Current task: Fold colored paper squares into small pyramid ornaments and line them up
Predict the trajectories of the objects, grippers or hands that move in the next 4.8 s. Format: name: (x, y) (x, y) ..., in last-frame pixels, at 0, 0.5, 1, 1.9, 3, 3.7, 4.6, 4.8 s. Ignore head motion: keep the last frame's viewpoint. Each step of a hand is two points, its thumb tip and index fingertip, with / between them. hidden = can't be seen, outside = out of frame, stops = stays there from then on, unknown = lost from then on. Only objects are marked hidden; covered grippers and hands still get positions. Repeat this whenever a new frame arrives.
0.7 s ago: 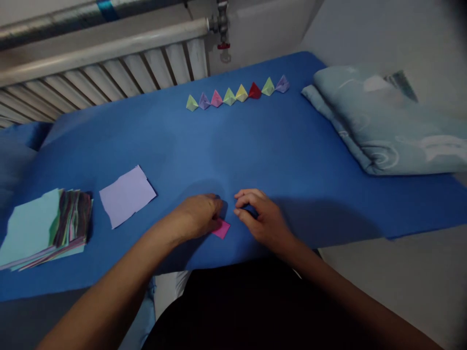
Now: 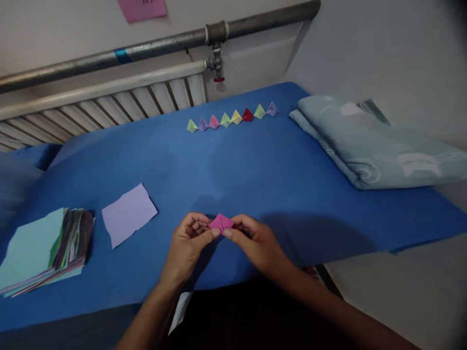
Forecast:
magenta folded paper ornament: (221, 224) (224, 231) (220, 224) (222, 236) stops
left hand: (219, 228)/(208, 223) (223, 234)/(224, 232) (215, 226)/(220, 226) (217, 244)/(222, 239) (218, 236)/(215, 243) (219, 233)/(212, 244) (216, 239)/(203, 237) (222, 242)/(204, 237)
right hand: (227, 229)/(225, 231) (230, 232)/(230, 239) (226, 225)/(224, 230) (231, 238)/(226, 242) (225, 229)/(230, 234) (221, 230)/(229, 232) stops

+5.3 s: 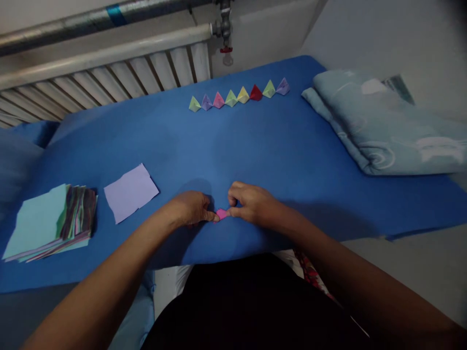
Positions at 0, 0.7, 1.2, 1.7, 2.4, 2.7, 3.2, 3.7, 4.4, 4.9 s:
magenta folded paper ornament: (222, 214) (219, 213) (221, 215) (219, 217) (210, 152) (210, 157) (209, 156) (211, 160) stops
left hand: (221, 220)/(205, 218) (218, 216)/(204, 221) (216, 219)/(202, 222) (215, 221)/(213, 218) (212, 150)/(209, 161) (210, 156)/(209, 166) (208, 155)/(207, 167) (204, 155)/(207, 157) (208, 161)/(211, 160) (209, 158)/(212, 161)
right hand: (230, 211)/(233, 210) (220, 213)/(229, 211) (227, 213)/(228, 211) (228, 218)/(227, 221) (213, 155)/(213, 151) (212, 160)/(217, 165) (213, 157)/(217, 165) (216, 163)/(215, 165) stops

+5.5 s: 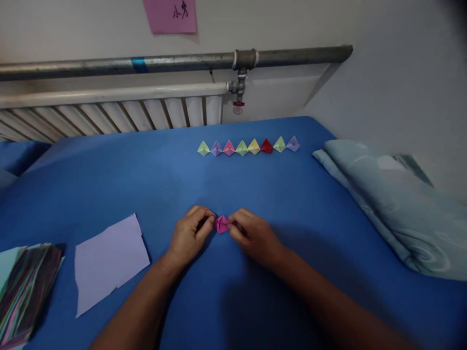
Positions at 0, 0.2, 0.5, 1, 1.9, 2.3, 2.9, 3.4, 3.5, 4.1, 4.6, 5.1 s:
magenta folded paper ornament: (222, 225) (222, 224) (223, 224) (223, 222) (214, 220) (217, 226) (226, 239) (226, 240) (226, 239) (220, 232) (221, 224) (221, 239)
left hand: (213, 217)/(217, 220) (210, 215)/(214, 216) (207, 214)/(212, 214) (225, 227)/(217, 212) (209, 216)/(209, 209) (211, 219)/(215, 215) (219, 230)/(225, 218) (219, 232)/(226, 219) (219, 232)/(226, 220) (213, 226)/(220, 217) (215, 222)/(218, 220) (222, 237)/(221, 227)
right hand: (232, 225)/(230, 229) (237, 224)/(235, 229) (242, 226)/(242, 232) (240, 227)/(241, 234) (235, 232)/(232, 240) (231, 225)/(233, 229) (231, 230)/(227, 235) (228, 230)/(227, 237) (229, 230)/(227, 237) (229, 225)/(226, 224) (231, 226)/(225, 220) (232, 231)/(226, 230)

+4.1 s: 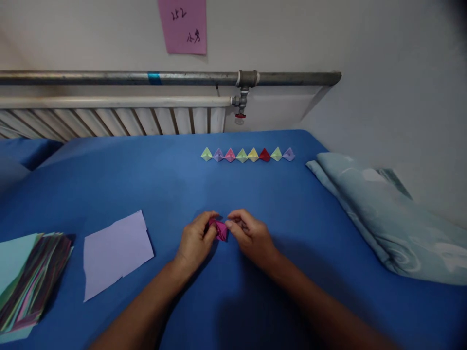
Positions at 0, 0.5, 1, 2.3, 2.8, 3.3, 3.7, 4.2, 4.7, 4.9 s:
left hand: (214, 224)/(220, 216) (216, 220)/(219, 218) (222, 233)/(221, 224) (220, 225)/(221, 232) (218, 225)/(220, 231) (217, 225)/(220, 225) (210, 229)/(215, 228) (217, 230)/(213, 230) stops
right hand: (228, 223)/(226, 222) (230, 224)/(225, 219) (231, 228)/(225, 227) (226, 225)/(222, 231) (226, 225)/(222, 230) (225, 224)/(224, 230) (227, 226)/(224, 229) stops

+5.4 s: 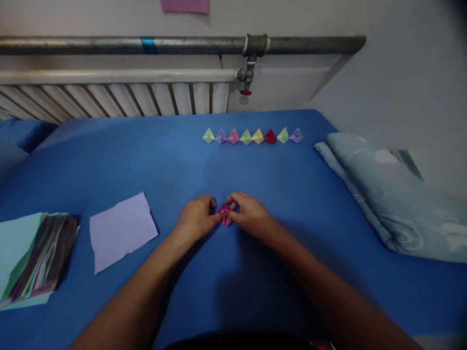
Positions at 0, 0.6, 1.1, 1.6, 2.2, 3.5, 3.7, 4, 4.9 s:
magenta folded paper ornament: (225, 215) (224, 216) (225, 216) (224, 216) (227, 216) (225, 226) (223, 225) (222, 224) (227, 224)
left hand: (221, 213)/(215, 210) (218, 216)/(215, 209) (221, 212)/(218, 213) (220, 210)/(218, 215) (220, 211)/(219, 214) (220, 209)/(223, 208) (220, 211)/(223, 211) (216, 213)/(219, 211) (222, 218)/(220, 224)
right hand: (227, 211)/(226, 207) (231, 210)/(228, 206) (230, 211)/(229, 213) (227, 207)/(228, 213) (233, 208)/(231, 210) (241, 232)/(239, 228) (236, 220)/(238, 223) (238, 219)/(237, 221) (230, 219)/(231, 223)

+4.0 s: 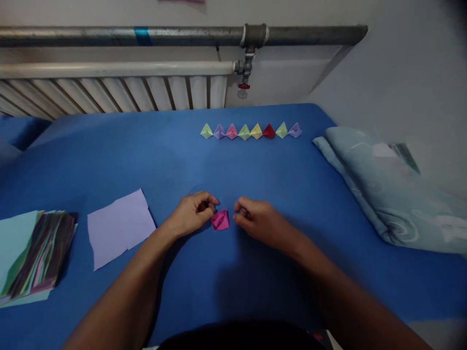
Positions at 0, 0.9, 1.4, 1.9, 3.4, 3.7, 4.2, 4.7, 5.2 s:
magenta folded paper ornament: (220, 220) (225, 220) (225, 222) (224, 220) (191, 130) (194, 129) stops
left hand: (215, 209)/(218, 207) (220, 213)/(219, 219) (220, 216)/(219, 217) (210, 212)/(210, 216) (190, 132)/(189, 135) (192, 134)/(192, 133) (193, 132)/(194, 133) (195, 132)/(196, 134) (186, 126)/(186, 128)
right hand: (237, 214)/(235, 217) (228, 214)/(230, 219) (234, 213)/(236, 219) (245, 209)/(245, 216) (232, 181)/(228, 186) stops

